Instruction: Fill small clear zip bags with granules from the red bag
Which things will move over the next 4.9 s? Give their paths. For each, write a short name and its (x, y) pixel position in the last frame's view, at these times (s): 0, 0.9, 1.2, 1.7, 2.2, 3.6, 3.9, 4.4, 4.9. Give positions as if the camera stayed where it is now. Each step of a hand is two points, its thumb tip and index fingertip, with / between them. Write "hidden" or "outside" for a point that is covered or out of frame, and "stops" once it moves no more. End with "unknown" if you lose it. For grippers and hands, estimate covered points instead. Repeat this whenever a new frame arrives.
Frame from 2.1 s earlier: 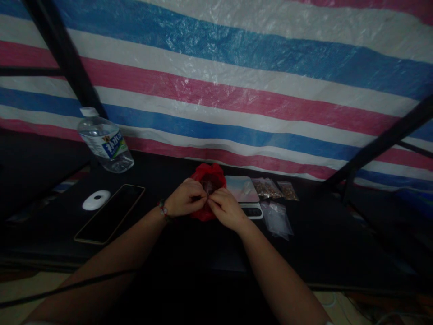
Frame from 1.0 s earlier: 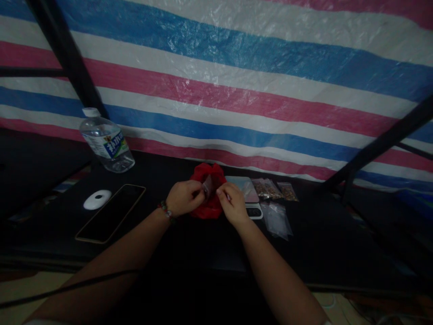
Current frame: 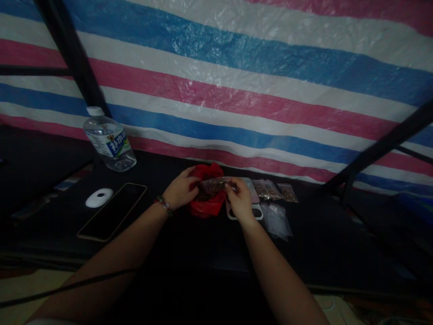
small clear zip bag: (214, 185) (209, 197) (208, 194) (209, 191) (214, 186) (218, 188) (233, 182) (276, 220) (272, 214)
left hand: (198, 187)/(203, 182) (192, 183)/(203, 174) (192, 184)/(203, 174) (193, 186)/(205, 176) (206, 192)/(209, 180) (205, 188)/(211, 182) (200, 183)/(206, 178) (198, 183)/(204, 181) (195, 182)/(201, 181)
right hand: (227, 185)/(225, 181) (220, 208)/(206, 194) (214, 200)/(208, 198) (222, 189)/(216, 185) (227, 185)/(220, 182) (229, 184)/(228, 181) (248, 179)/(245, 178) (279, 233)/(277, 228) (265, 220)/(273, 203)

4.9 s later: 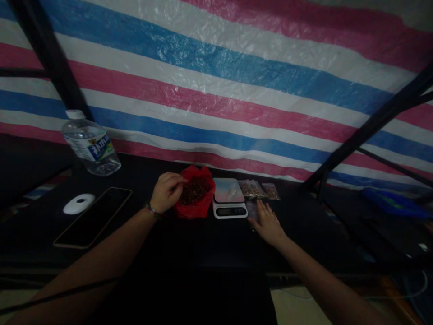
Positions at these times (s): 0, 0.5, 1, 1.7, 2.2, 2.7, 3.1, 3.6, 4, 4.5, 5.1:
small clear zip bag: (254, 212) (260, 220) (260, 220) hidden hidden hidden hidden hidden hidden hidden hidden
small metal spoon: (253, 198) (253, 198) (266, 213) (206, 184) (194, 188) (193, 190) (195, 188) (259, 198) stops
left hand: (181, 185)/(187, 183) (182, 186)/(188, 185) (182, 186)/(189, 185) (182, 186)/(189, 183) (190, 194)/(193, 194) (192, 196)/(193, 195) (195, 201)/(197, 195) (191, 190)/(191, 193) (192, 191)/(191, 194) (193, 191)/(192, 196) (187, 190)/(193, 180)
right hand: (250, 218)/(257, 202) (264, 219)/(266, 213) (276, 218)/(274, 214) (218, 183)/(214, 183) (202, 186)/(200, 190) (200, 190)/(200, 193) (202, 184)/(197, 187) (269, 204)/(272, 198) (251, 216)/(251, 203) (263, 201)/(263, 193) (253, 179)/(256, 181)

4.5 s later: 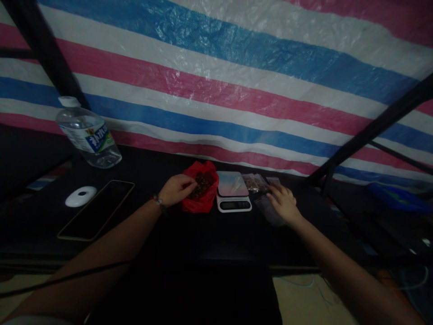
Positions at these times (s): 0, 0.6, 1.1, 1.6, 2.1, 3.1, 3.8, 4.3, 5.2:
small clear zip bag: (250, 181) (256, 179) (206, 170) (197, 185) (199, 183) (203, 186) stops
left hand: (197, 184)/(196, 189) (191, 183)/(197, 173) (183, 177)/(190, 164) (191, 182)/(192, 183) (195, 182)/(197, 183) (199, 190)/(199, 193) (201, 194)/(197, 195) (201, 196)/(200, 199) (201, 194)/(198, 200)
right hand: (268, 195)/(267, 186) (257, 173)/(260, 174) (212, 177)/(212, 171) (206, 188)/(202, 181) (202, 191)/(197, 186) (197, 197)/(197, 188) (202, 191)/(201, 193) (198, 194)/(203, 197) (202, 191)/(202, 199)

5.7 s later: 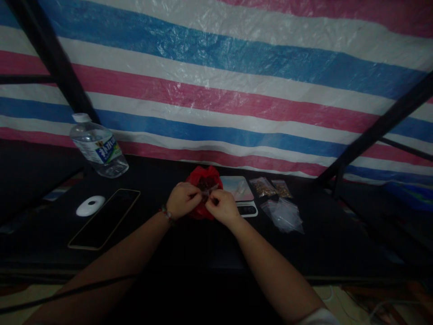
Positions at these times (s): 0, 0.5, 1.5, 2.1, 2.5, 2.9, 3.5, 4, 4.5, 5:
small clear zip bag: (206, 190) (207, 188) (209, 182) (203, 185) (206, 185) (203, 181) (206, 183) (210, 180) (207, 182) (201, 188)
left hand: (201, 195)/(199, 202) (195, 185)/(198, 184) (185, 184)/(192, 180) (187, 182)/(193, 175) (198, 190)/(201, 187) (192, 181)/(195, 181) (190, 185)/(196, 176) (189, 184)/(194, 169) (197, 187)/(199, 187) (193, 183)/(195, 181)
right hand: (209, 200)/(211, 206) (215, 192)/(220, 171) (217, 185)/(215, 181) (214, 185)/(208, 181) (211, 185)/(209, 183) (209, 187)/(209, 177) (214, 181)/(208, 181) (218, 179)/(212, 179) (215, 183)/(213, 185) (214, 189)/(211, 187)

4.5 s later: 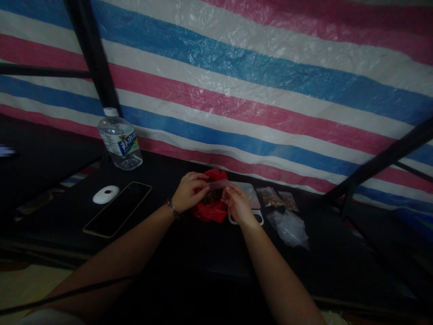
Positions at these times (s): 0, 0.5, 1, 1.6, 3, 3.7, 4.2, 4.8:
small clear zip bag: (219, 185) (212, 190) (273, 193) (276, 217) hidden hidden hidden hidden
small clear zip bag: (269, 197) (269, 197) (269, 197) (269, 197) hidden (211, 193) (212, 194) (214, 196)
left hand: (208, 189)/(209, 188) (205, 184)/(207, 183) (207, 188)/(212, 184) (207, 188)/(210, 188) (205, 189)/(211, 190) (208, 191)/(206, 196) (213, 197)/(211, 201) (214, 201)/(212, 206)
right hand: (227, 187)/(223, 188) (224, 193)/(222, 191) (280, 191)/(282, 182) (274, 221)/(278, 210) unknown

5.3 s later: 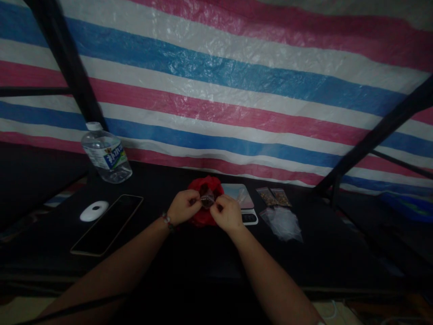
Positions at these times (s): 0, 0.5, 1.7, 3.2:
small clear zip bag: (208, 199) (204, 198) (211, 193) (208, 180)
left hand: (199, 202)/(197, 208) (197, 194)/(198, 197) (190, 193)/(200, 183) (195, 200)/(199, 199)
right hand: (216, 205)/(216, 211) (213, 200)/(211, 192) (218, 191)/(216, 190) (220, 179)/(217, 178)

